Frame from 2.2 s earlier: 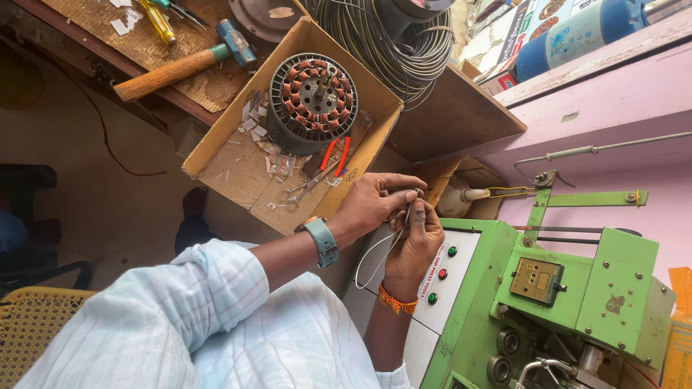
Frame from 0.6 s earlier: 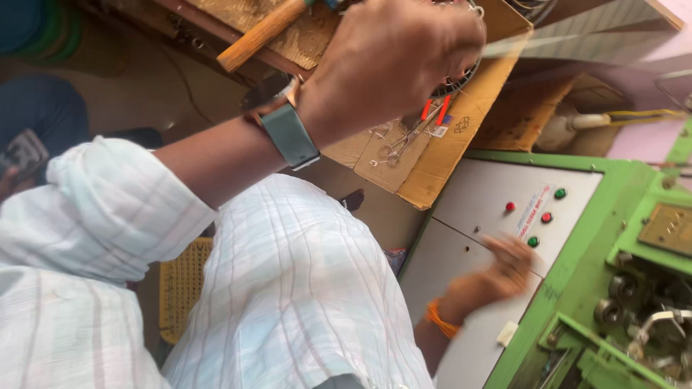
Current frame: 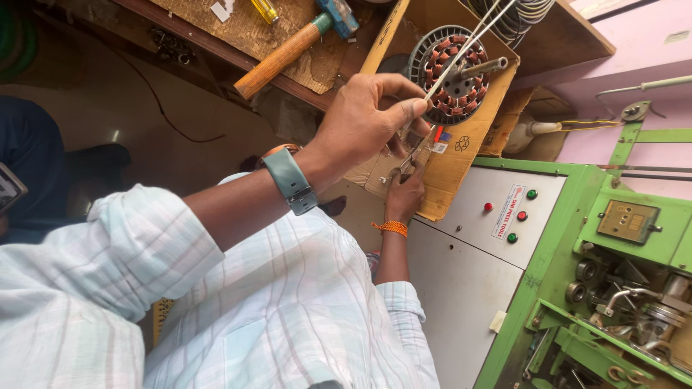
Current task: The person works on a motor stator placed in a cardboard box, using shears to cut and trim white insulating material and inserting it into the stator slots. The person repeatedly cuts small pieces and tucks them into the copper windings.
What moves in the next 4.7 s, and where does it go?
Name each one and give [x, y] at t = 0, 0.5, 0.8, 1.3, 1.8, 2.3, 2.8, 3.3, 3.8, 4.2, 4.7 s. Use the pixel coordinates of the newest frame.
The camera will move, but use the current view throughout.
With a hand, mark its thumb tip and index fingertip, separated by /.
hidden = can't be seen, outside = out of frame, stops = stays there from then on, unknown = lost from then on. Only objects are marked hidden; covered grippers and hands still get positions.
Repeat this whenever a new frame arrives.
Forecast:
steel scissors: [412, 160] [403, 177] [418, 198] [456, 222] [455, 184] [487, 197] [619, 276] [544, 142] [547, 133] [566, 145] [569, 138]
long white insulating sleeve: [476, 39] [523, 29] [526, 13] [602, 107] [556, 163] [539, 185] [473, 192] [423, 197] [468, 217] [471, 221] [477, 217]
left hand: [423, 103]/[429, 104] [465, 91]/[470, 94] [469, 82]/[477, 84] [473, 146]/[473, 145] [460, 165]/[456, 150] [488, 197]/[504, 187] [486, 188]/[493, 187] [479, 140]/[483, 134] [482, 150]/[494, 119] [505, 152]/[523, 121] [506, 146]/[523, 112]
right hand: [395, 170]/[414, 162] [390, 192]/[430, 170] [408, 198]/[423, 191] [431, 263]/[419, 211] [434, 231]/[426, 201] [495, 263]/[460, 218] [493, 235]/[487, 197] [483, 152]/[493, 124] [482, 156]/[518, 114] [506, 162]/[542, 109] [503, 152]/[533, 110]

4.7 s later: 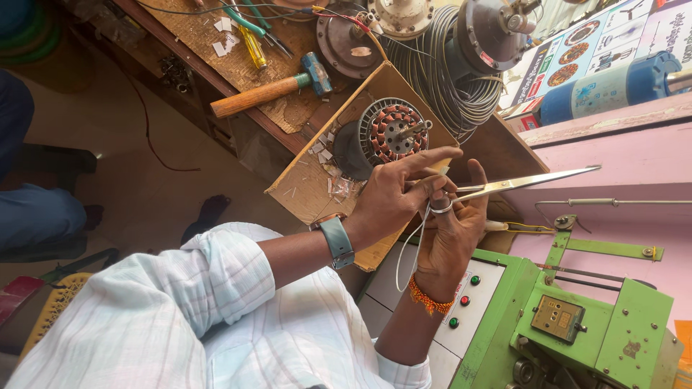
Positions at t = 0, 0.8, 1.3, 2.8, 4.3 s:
steel scissors: [495, 187] [493, 187] [487, 197] [463, 244] [383, 182]
long white insulating sleeve: [408, 251] [401, 254] [394, 247] [448, 94] [451, 167]
left hand: [440, 182]/[457, 154] [443, 173]/[458, 150] [443, 172]/[456, 155] [410, 105]/[408, 112] [381, 153]/[376, 163]
right hand: [438, 189]/[470, 162] [443, 187]/[473, 160] [438, 193]/[467, 166] [427, 268]/[427, 237] [364, 229]/[355, 206]

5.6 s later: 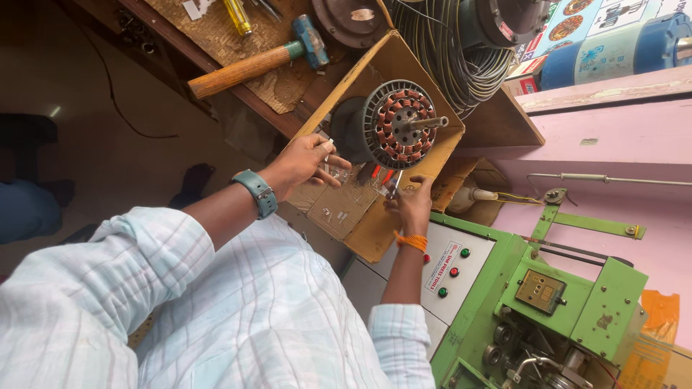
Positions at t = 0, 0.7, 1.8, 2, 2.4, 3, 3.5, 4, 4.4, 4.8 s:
steel scissors: [394, 188] [372, 182] stops
short white sleeve pieces: [329, 148] [369, 141] [346, 105] [372, 78] [409, 76] [419, 105] stops
left hand: [331, 145]/[335, 156] [378, 139]/[372, 140] [359, 98]/[358, 102] [374, 76]/[373, 80] [413, 69]/[411, 71] [425, 101]/[419, 104] [419, 102]/[414, 106] stops
right hand: [394, 183]/[410, 180] [445, 232]/[434, 225] [477, 173]/[472, 166] [446, 180]/[438, 169] [448, 142]/[440, 138] [427, 130]/[416, 128] [425, 127]/[413, 129] stops

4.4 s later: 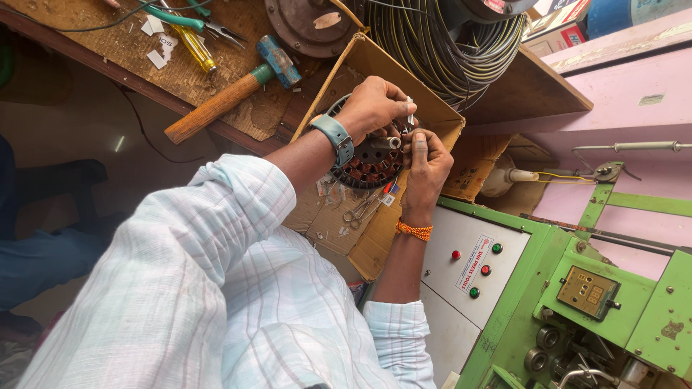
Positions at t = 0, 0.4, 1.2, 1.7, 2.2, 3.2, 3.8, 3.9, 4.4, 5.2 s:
short white sleeve pieces: [411, 110] [411, 110] [416, 115] [415, 116] [414, 124] [417, 126] [416, 121] [418, 120] stops
left hand: [412, 107]/[410, 109] [412, 107]/[410, 109] [417, 113]/[415, 110] [416, 115]/[416, 109] [413, 127]/[414, 117] [412, 131]/[415, 117] [415, 125]/[415, 116] [417, 125]/[415, 117] stops
right hand: [418, 133]/[407, 135] [419, 135]/[409, 136] [424, 140]/[416, 133] [413, 143]/[415, 139] [409, 152]/[411, 145] [412, 148]/[410, 144] [406, 151]/[404, 148] [412, 148]/[410, 142] [413, 140]/[414, 139] [399, 165]/[401, 167]

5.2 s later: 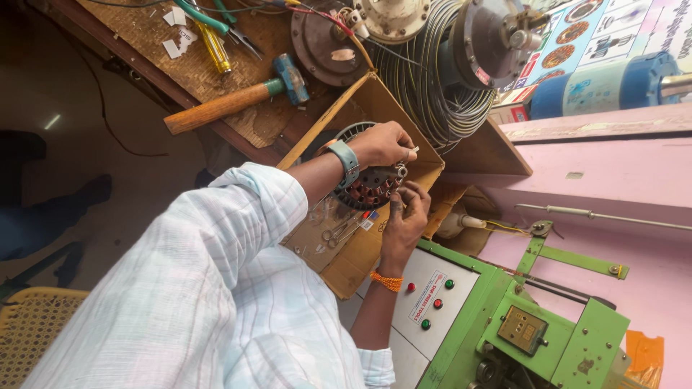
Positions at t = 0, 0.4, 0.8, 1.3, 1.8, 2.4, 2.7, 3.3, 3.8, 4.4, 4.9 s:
short white sleeve pieces: [414, 150] [415, 144] [411, 137] [409, 131] [407, 133] [405, 146] [404, 151] [405, 152] [402, 148] [406, 137] [409, 153]
left hand: [415, 157]/[412, 148] [415, 148]/[412, 146] [412, 141]/[410, 140] [409, 136]/[407, 134] [409, 138]/[406, 135] [403, 154]/[404, 146] [400, 157]/[402, 149] [401, 157]/[402, 151] [398, 153]/[397, 147] [404, 144]/[402, 141] [406, 162]/[407, 150]
right hand: [393, 190]/[393, 192] [411, 197]/[407, 190] [385, 194]/[400, 176] [400, 174]/[395, 172] [408, 161]/[405, 156] [412, 165]/[406, 157] [408, 167]/[403, 160] [407, 166]/[399, 162] [401, 159]/[406, 155] [411, 165]/[407, 165] [413, 168]/[408, 165]

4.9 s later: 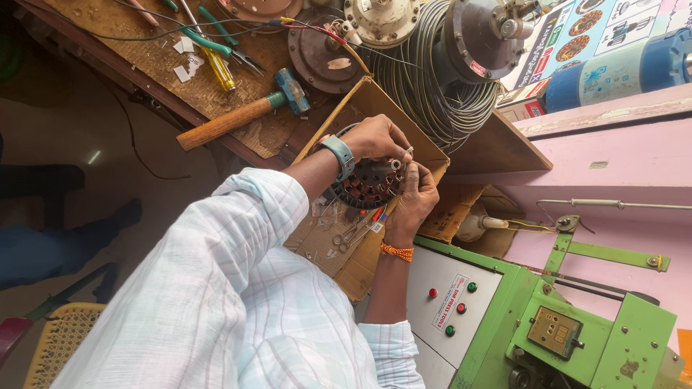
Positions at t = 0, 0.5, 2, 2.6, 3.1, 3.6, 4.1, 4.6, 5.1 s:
short white sleeve pieces: [409, 151] [411, 150] [406, 144] [398, 112] [396, 126] [406, 134] [403, 110] [396, 125] [390, 128]
left hand: [406, 160]/[407, 148] [407, 160]/[410, 150] [404, 147]/[404, 142] [399, 115]/[400, 118] [401, 133]/[399, 131] [406, 140]/[404, 134] [410, 109]/[409, 107] [398, 122]/[396, 122] [391, 123]/[390, 123]
right hand: [413, 165]/[408, 163] [411, 164]/[407, 161] [409, 157]/[402, 161] [413, 161]/[406, 165] [416, 149]/[410, 149] [410, 146]/[403, 147] [412, 147]/[407, 147] [406, 151]/[403, 151] [409, 148]/[402, 151]

